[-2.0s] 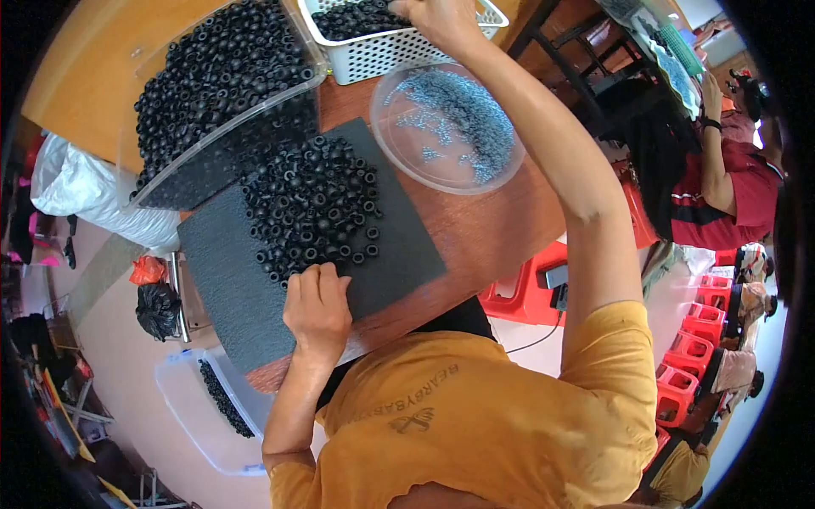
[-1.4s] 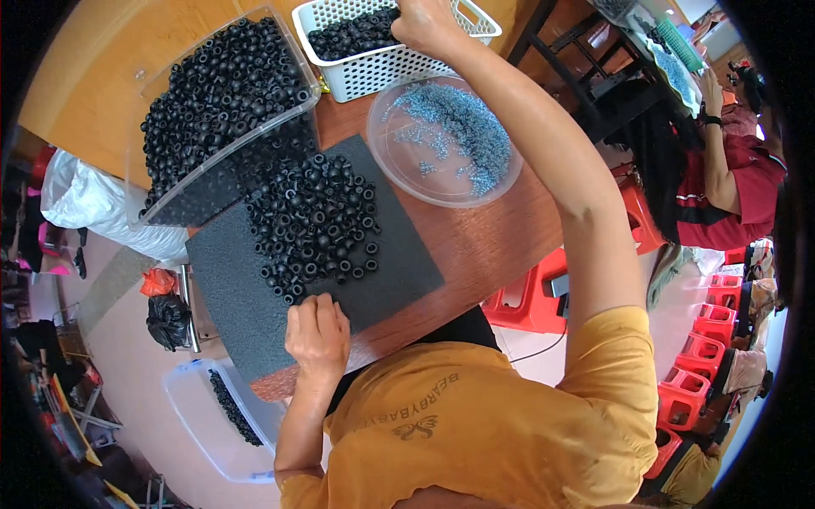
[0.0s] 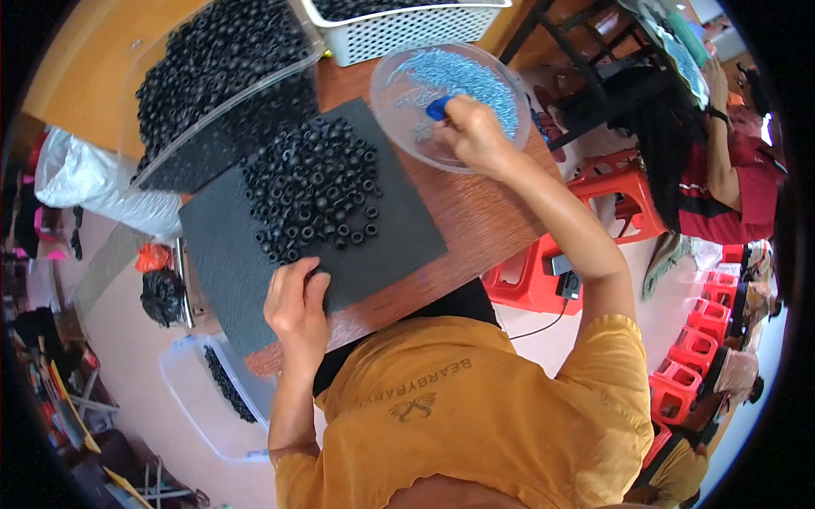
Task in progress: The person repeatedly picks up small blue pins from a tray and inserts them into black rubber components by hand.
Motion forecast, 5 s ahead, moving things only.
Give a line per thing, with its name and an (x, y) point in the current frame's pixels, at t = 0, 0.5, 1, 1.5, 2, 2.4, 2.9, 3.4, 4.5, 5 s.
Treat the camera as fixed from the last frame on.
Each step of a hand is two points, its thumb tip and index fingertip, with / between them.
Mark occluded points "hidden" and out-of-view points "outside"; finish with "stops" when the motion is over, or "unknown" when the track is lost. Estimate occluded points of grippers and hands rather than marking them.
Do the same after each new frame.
black rubber ring component: (312, 272) (332, 265) (339, 271) (351, 283) (353, 283) (353, 282) (342, 278) (345, 268) (351, 258) (359, 261)
small black rubber component: hidden hidden hidden hidden hidden hidden hidden (385, 211) (363, 254) (366, 257)
left hand: (323, 274)/(313, 259) (323, 266)/(331, 249) (335, 273)/(335, 258) (351, 287)/(351, 271) (353, 289)/(353, 269) (356, 284)/(357, 269) (339, 280)/(341, 267) (343, 272)/(343, 257) (347, 265)/(349, 247) (359, 269)/(358, 246)
right hand: (438, 128)/(450, 122) (356, 265)/(349, 243) (353, 273)/(351, 251) (361, 282)/(360, 256) (363, 275)/(367, 274) (362, 278)/(376, 287) (391, 188)/(399, 179) (396, 218)/(395, 200) (373, 253)/(374, 222) (373, 253)/(370, 223)

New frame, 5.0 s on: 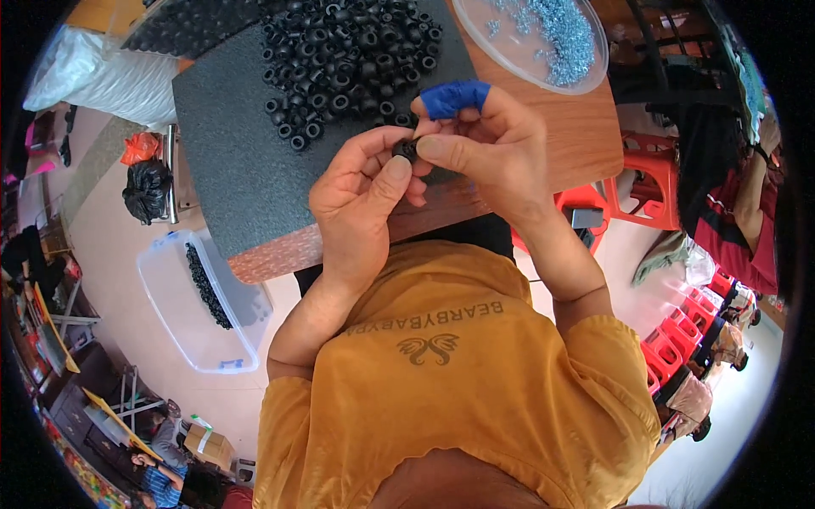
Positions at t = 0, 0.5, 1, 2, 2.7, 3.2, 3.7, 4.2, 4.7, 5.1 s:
black rubber ring component: (404, 150) (402, 158) (398, 161) (403, 157) (412, 154) hidden hidden hidden hidden (442, 243)
small black rubber component: (415, 145) (415, 152) (415, 156) (417, 149) (420, 152) hidden hidden hidden hidden (450, 240)
left hand: (403, 159)/(405, 132) (401, 163)/(404, 142) (398, 167)/(402, 145) (406, 160)/(408, 142) (410, 157)/(415, 139) (421, 182)/(423, 182) (417, 191)/(417, 188) (420, 229)/(416, 220) (441, 242)/(462, 242) (430, 240)/(455, 238)
right hand: (427, 142)/(429, 105) (426, 145)/(427, 110) (431, 148)/(421, 108) (426, 151)/(418, 112) (443, 153)/(442, 129) (448, 205)/(461, 185) (422, 232)/(449, 205) (422, 250)/(451, 237) (446, 249)/(471, 238) (439, 243)/(464, 230)

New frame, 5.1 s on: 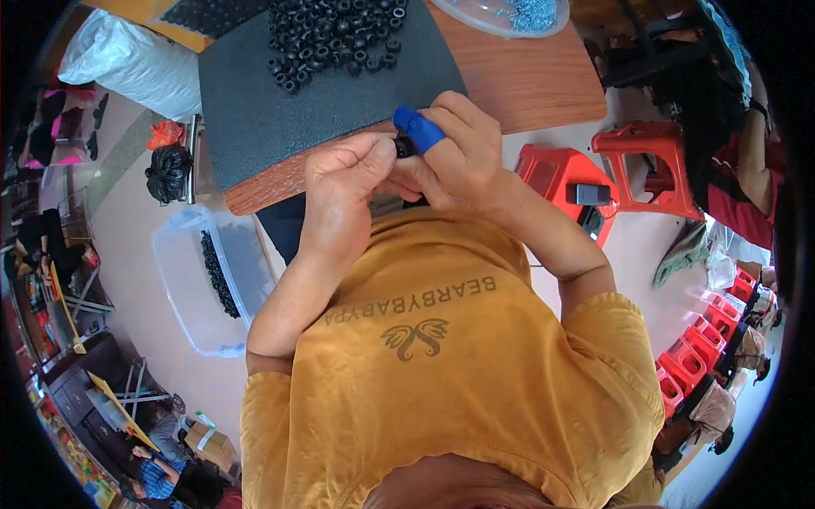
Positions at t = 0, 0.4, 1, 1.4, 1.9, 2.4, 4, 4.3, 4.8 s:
black rubber ring component: (400, 148) (387, 135) (381, 75) (375, 70) (375, 72) (371, 81) (367, 90) (368, 94) hidden
small black rubber component: (407, 145) (400, 119) (388, 81) (385, 80) (382, 79) (378, 79) (376, 86) (377, 91) hidden
left hand: (385, 140)/(414, 146) (380, 125)/(405, 133) (373, 77)/(391, 72) (372, 74)/(375, 64) (378, 79)/(384, 76) (378, 84)/(378, 73) (379, 96)/(374, 80) (381, 101)/(373, 86) (378, 96)/(382, 92)
right hand: (401, 156)/(415, 128) (411, 157)/(422, 145) (398, 97)/(411, 84) (390, 100)/(404, 90) (392, 68)/(389, 50) (383, 67)/(388, 49) (383, 72)/(384, 55) (385, 80)/(383, 64) (387, 80)/(393, 69)

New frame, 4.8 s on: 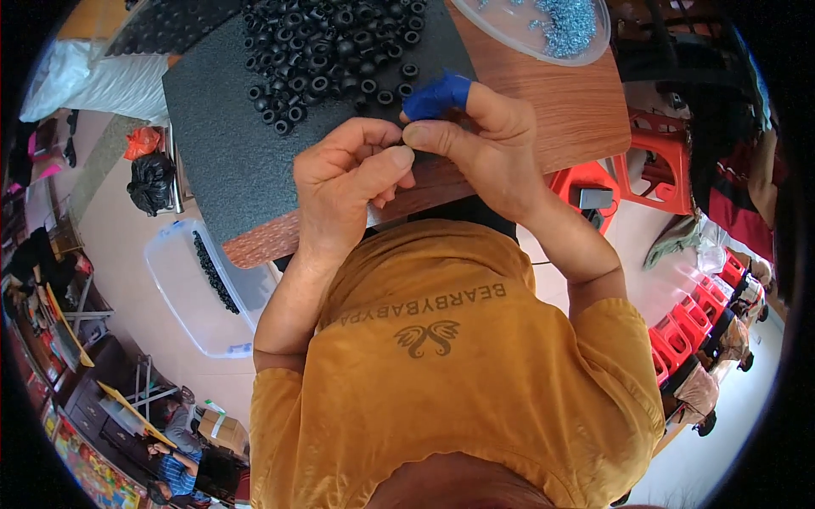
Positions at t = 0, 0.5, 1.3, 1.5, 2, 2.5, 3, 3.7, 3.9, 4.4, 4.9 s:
left hand: (402, 151)/(403, 137) (384, 128)/(389, 119) (382, 123)/(388, 111) (380, 122)/(385, 110) (383, 127)/(407, 133) (396, 133)/(411, 132) (394, 127)/(411, 119) (392, 140)/(402, 123) stops
right hand: (414, 132)/(421, 116) (409, 151)/(424, 120) (402, 149)/(411, 119) (395, 149)/(416, 125) (406, 148)/(433, 138) (435, 172)/(441, 159) (417, 152)/(435, 137) (410, 137)/(423, 134) (417, 130)/(414, 130) (415, 127)/(420, 119) (417, 126)/(436, 112)

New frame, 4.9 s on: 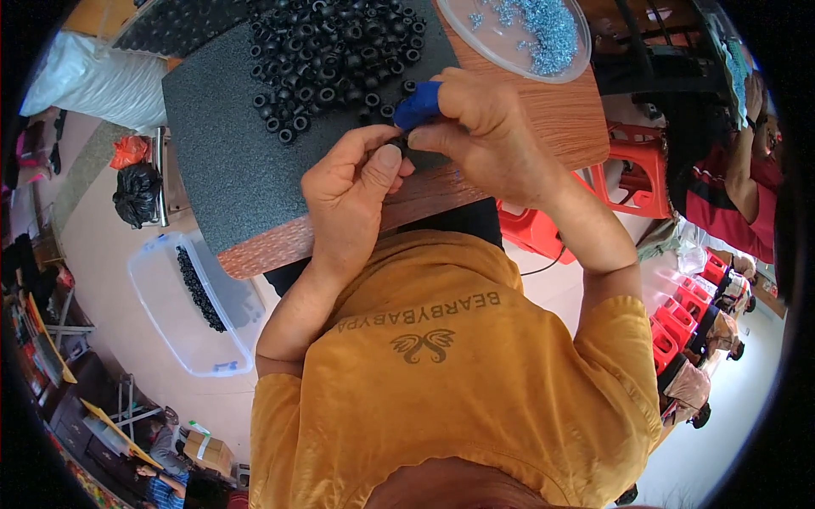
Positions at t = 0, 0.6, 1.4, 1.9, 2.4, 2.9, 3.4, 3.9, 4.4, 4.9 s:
black rubber ring component: (397, 145) (399, 141) (413, 188) (423, 222) (431, 207) (438, 193) (445, 180) (434, 165) (423, 151) (414, 148)
small black rubber component: (405, 139) (404, 136) hidden hidden hidden hidden hidden hidden (431, 143) (420, 146)
left hand: (394, 146)/(400, 133) (392, 140)/(396, 126) (422, 182)/(423, 173) (399, 211)/(403, 202) (389, 188)/(390, 188) (387, 196)/(387, 192) (430, 167)/(437, 161) (428, 153)/(438, 145) (405, 144)/(426, 143) (405, 144)/(417, 138)
right hand: (418, 138)/(437, 125) (420, 137)/(439, 131) (443, 182)/(447, 171) (427, 251)/(455, 216) (404, 223)/(423, 209) (400, 228)/(424, 223) (438, 196)/(461, 177) (435, 176)/(457, 158) (425, 165)/(447, 142) (420, 167)/(434, 137)

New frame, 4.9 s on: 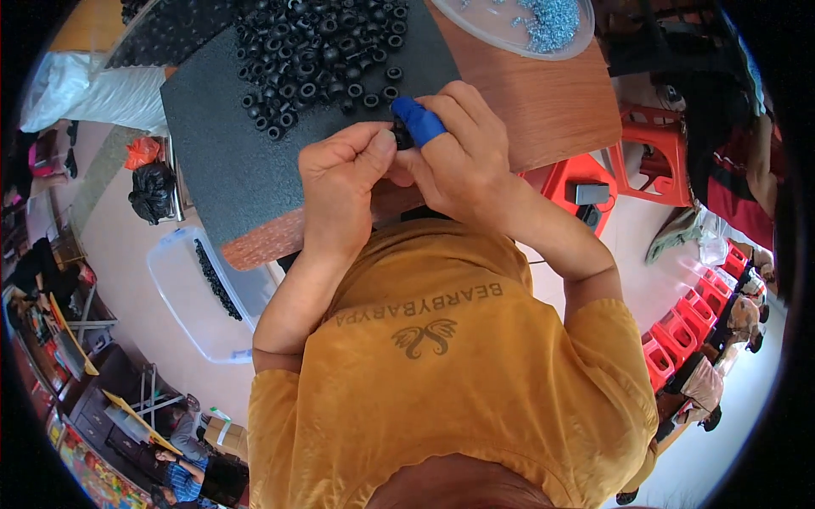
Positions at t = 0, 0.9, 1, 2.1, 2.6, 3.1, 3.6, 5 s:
left hand: (389, 134)/(403, 127) (393, 129)/(406, 130) (392, 126)/(406, 126) (381, 124)/(398, 136) (341, 138)/(364, 141) (314, 142)/(308, 125) (348, 121)/(353, 101) (343, 151)/(353, 126)
right hand: (407, 157)/(416, 125) (409, 156)/(427, 140) (408, 154)/(423, 132) (412, 166)/(405, 138) outside outside (517, 32)/(525, 25) (486, 0)/outside

